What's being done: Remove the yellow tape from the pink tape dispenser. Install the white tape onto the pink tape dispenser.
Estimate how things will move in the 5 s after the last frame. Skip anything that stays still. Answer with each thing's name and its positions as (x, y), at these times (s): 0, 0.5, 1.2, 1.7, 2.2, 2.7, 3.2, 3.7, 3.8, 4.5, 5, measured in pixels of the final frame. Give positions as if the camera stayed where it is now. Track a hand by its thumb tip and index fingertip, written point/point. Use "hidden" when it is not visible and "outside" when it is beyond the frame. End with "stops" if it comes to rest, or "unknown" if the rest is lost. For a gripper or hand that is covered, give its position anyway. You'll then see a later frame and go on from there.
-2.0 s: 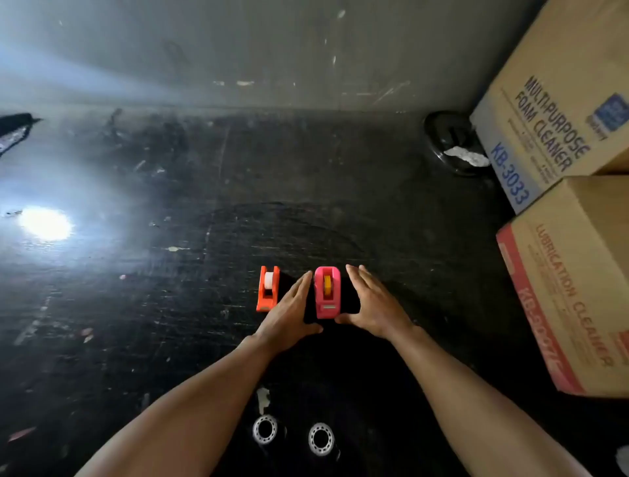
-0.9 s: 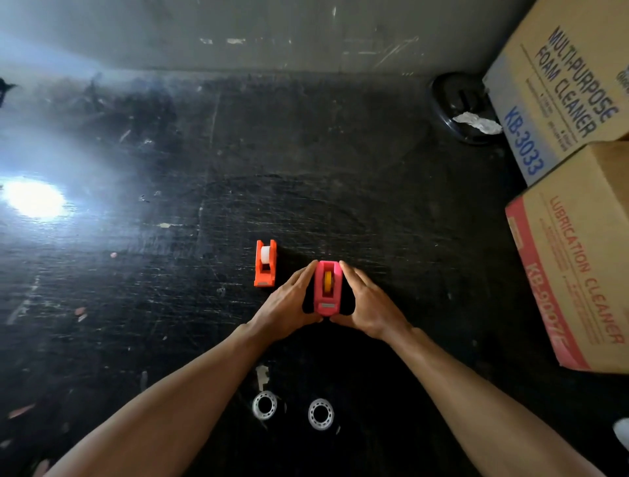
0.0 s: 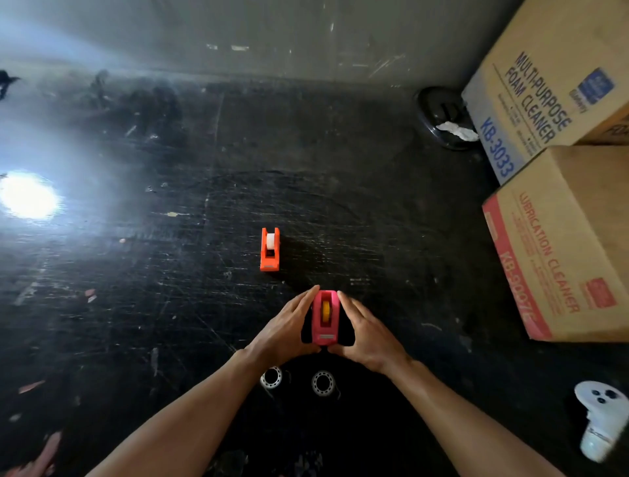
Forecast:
yellow tape roll: (326, 312) (326, 314) (327, 313) (327, 312) (330, 322) (326, 361) (335, 362) (360, 376) (360, 376) hidden hidden
small clear plastic spindle: hidden hidden hidden hidden hidden (319, 360) (315, 364) (309, 358) (310, 360) (306, 372) (312, 373)
left hand: (325, 347)/(315, 281) (324, 349)/(316, 281) (322, 349)/(316, 283) (319, 351)/(315, 284) (314, 340)/(314, 313) (312, 362)/(318, 359) (310, 364)/(310, 365) (300, 358)/(303, 360) (302, 359)/(306, 362) (296, 370)/(298, 373) (305, 373)/(306, 373)
right hand: (327, 347)/(339, 286) (330, 325)/(337, 291) (327, 323)/(326, 296) (326, 320)/(325, 293) (328, 332)/(329, 300) (325, 373)/(321, 340) (332, 379)/(331, 351) (354, 393)/(362, 371) (355, 396)/(367, 368) (317, 397)/(331, 358) (320, 393)/(327, 371)

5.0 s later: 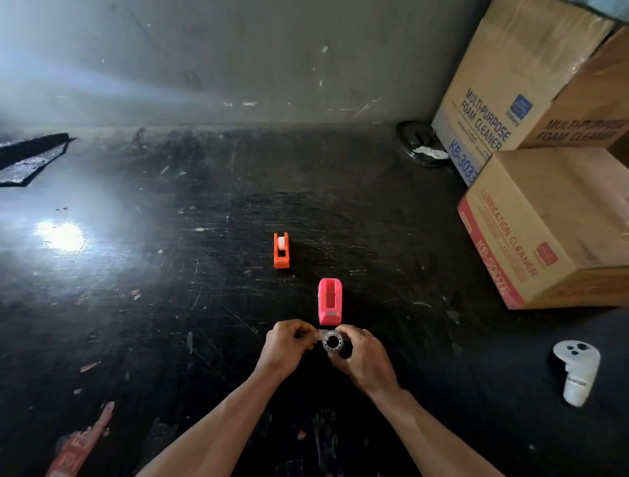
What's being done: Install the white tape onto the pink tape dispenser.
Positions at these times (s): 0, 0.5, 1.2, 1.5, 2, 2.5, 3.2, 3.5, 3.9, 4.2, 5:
white tape roll: (333, 341) (334, 330) (334, 324) (332, 323) (327, 315) (327, 304) (333, 292) stops
left hand: (316, 335)/(317, 336) (319, 326)/(320, 329) (323, 324)/(325, 327) (323, 324)/(326, 328) (324, 316)/(324, 316) (322, 304)/(323, 305) (323, 295)/(326, 296) (324, 295)/(327, 296) (324, 293)/(325, 294) (323, 291)/(322, 292) (320, 295)/(321, 275)
right hand: (329, 352)/(334, 335) (332, 341)/(332, 315) (333, 338)/(335, 324) (331, 337)/(330, 309) (331, 329)/(334, 309) (325, 310)/(329, 311) (329, 299)/(332, 300) (330, 299)/(332, 301) (327, 299)/(331, 298) (328, 301)/(332, 297) (333, 301)/(333, 298)

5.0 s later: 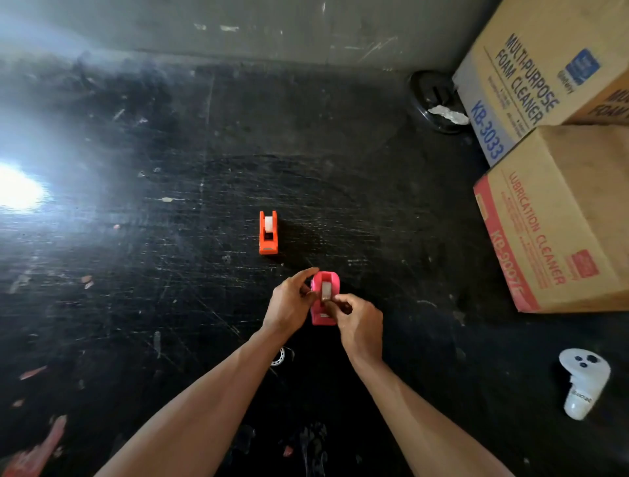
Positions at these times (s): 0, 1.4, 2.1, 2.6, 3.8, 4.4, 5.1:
right hand: (328, 302)/(329, 297) (334, 309)/(329, 311) (334, 316)/(329, 322) (336, 321)/(330, 329) (336, 320)/(333, 326) (332, 316)/(333, 310) (339, 302)/(339, 289)

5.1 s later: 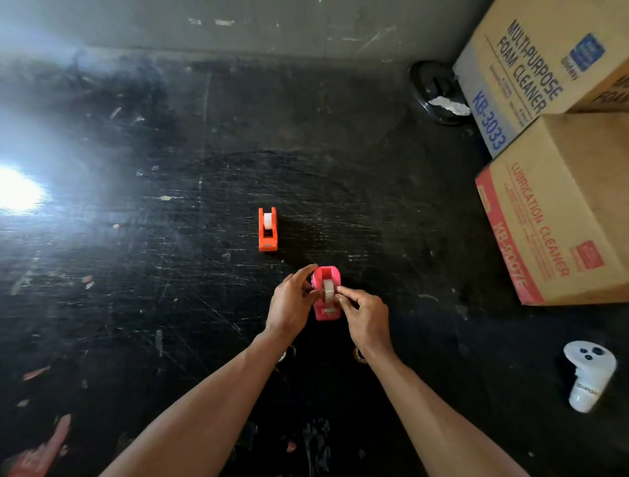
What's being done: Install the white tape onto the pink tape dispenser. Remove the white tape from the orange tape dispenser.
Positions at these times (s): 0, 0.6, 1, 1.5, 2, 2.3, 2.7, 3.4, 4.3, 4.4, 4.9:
pink tape dispenser: (327, 294) (327, 294) (326, 294) (328, 293) (327, 287) (336, 266) (336, 225) stops
white tape roll: (329, 289) (328, 286) (327, 286) (328, 287) (329, 284) (339, 262) (337, 220) stops
white tape roll: (267, 220) (267, 220) (267, 220) (267, 220) (267, 220) (267, 220) (267, 220) (267, 220) (268, 219) (268, 220) (282, 256)
orange tape dispenser half: (274, 230) (274, 230) (274, 230) (274, 230) (274, 230) (274, 230) (274, 230) (274, 230) (275, 228) (275, 229) (288, 267)
orange tape dispenser half: (261, 229) (261, 229) (261, 229) (261, 229) (261, 229) (261, 229) (261, 229) (261, 229) (261, 227) (261, 228) (273, 266)
left hand: (318, 291)/(313, 262) (318, 288)/(314, 263) (319, 289)/(315, 264) (313, 298)/(310, 272) (303, 294)/(298, 261) (305, 295)/(295, 263) (307, 298)/(295, 261) (286, 289)/(269, 263) (259, 229)/(262, 215) (260, 230)/(263, 215) (272, 270)/(273, 259)
right hand: (340, 298)/(340, 285) (341, 294)/(339, 283) (339, 294)/(338, 283) (320, 307)/(346, 286) (314, 303)/(343, 282) (323, 281)/(352, 265) (323, 238)/(349, 229) (314, 267)/(344, 248) (272, 227)/(273, 222) (270, 228)/(273, 222) (289, 261)/(287, 263)

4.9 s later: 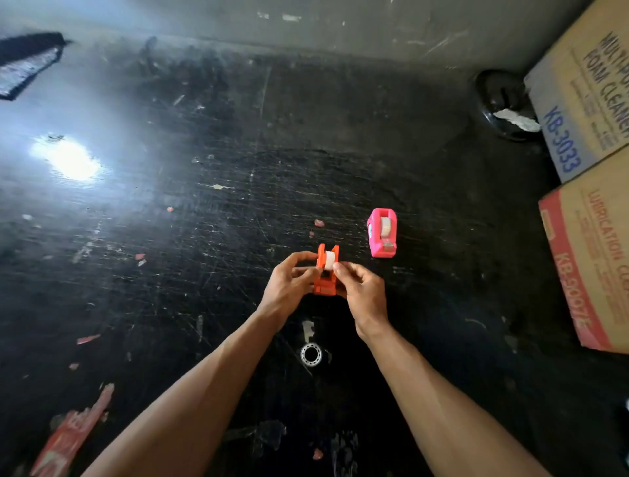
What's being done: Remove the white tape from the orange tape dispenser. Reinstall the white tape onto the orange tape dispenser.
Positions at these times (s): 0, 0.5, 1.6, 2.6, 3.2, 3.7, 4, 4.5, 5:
white tape roll: (311, 354) (311, 354) (311, 354) (311, 354) (311, 354) (311, 354) (311, 353) (320, 346) (330, 337)
white tape roll: (329, 260) (331, 306) (338, 305) (331, 311) (313, 318) stops
orange tape dispenser half: (333, 271) (337, 318) (344, 316) (337, 323) (356, 321) (356, 327) (354, 342) (358, 346) (348, 350)
orange tape dispenser half: (319, 269) (321, 314) (299, 306) (279, 295) stops
left hand: (318, 272)/(320, 261) (319, 319)/(321, 305) (299, 312)/(299, 302) (332, 316)/(332, 297) (318, 326)/(317, 301) (316, 333)/(308, 301) (318, 366)/(308, 329) (324, 357)/(322, 334) (331, 358)/(327, 328)
right hand: (335, 266)/(332, 267) (336, 318)/(335, 310) (342, 315)/(342, 308) (338, 319)/(336, 313) (357, 318)/(357, 312) (355, 323)/(355, 318) (354, 339)/(354, 334) (357, 344)/(357, 338) (351, 348)/(347, 339)

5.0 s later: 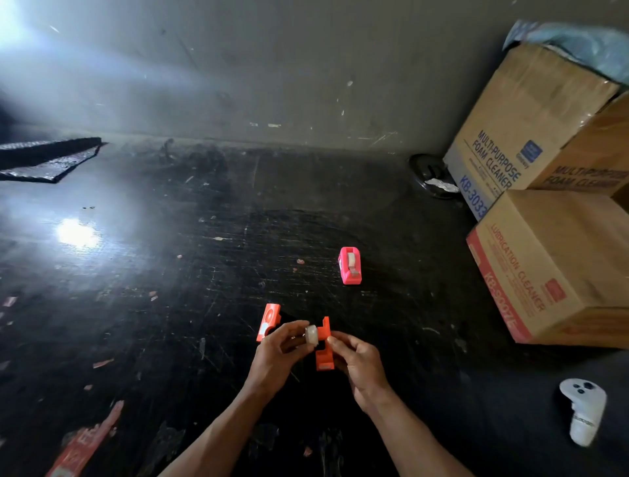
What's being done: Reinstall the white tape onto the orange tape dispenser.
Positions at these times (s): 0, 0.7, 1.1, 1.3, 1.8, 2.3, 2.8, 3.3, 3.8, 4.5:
white tape roll: (312, 335) (314, 334) (315, 334) (316, 331) (319, 329) (320, 317) (321, 314) stops
orange tape dispenser half: (326, 345) (327, 344) (323, 346) (322, 346) (325, 340) (326, 327) stops
orange tape dispenser half: (268, 322) (268, 322) (268, 322) (268, 322) (268, 322) (270, 322) (276, 318) (300, 328) (304, 324) (308, 324)
left hand: (312, 347)/(309, 323) (314, 346)/(312, 323) (314, 346)/(311, 322) (315, 345)/(313, 322) (297, 347)/(295, 323) (272, 319)/(255, 309) (280, 318)/(271, 318) (301, 320)/(307, 322) (306, 316)/(313, 317) (311, 314)/(315, 315)
right hand: (328, 340)/(325, 336) (328, 341)/(326, 336) (326, 343)/(323, 335) (322, 343)/(320, 336) (324, 337)/(325, 333) (326, 323)/(327, 317) (326, 319)/(328, 313) (323, 322)/(324, 318) stops

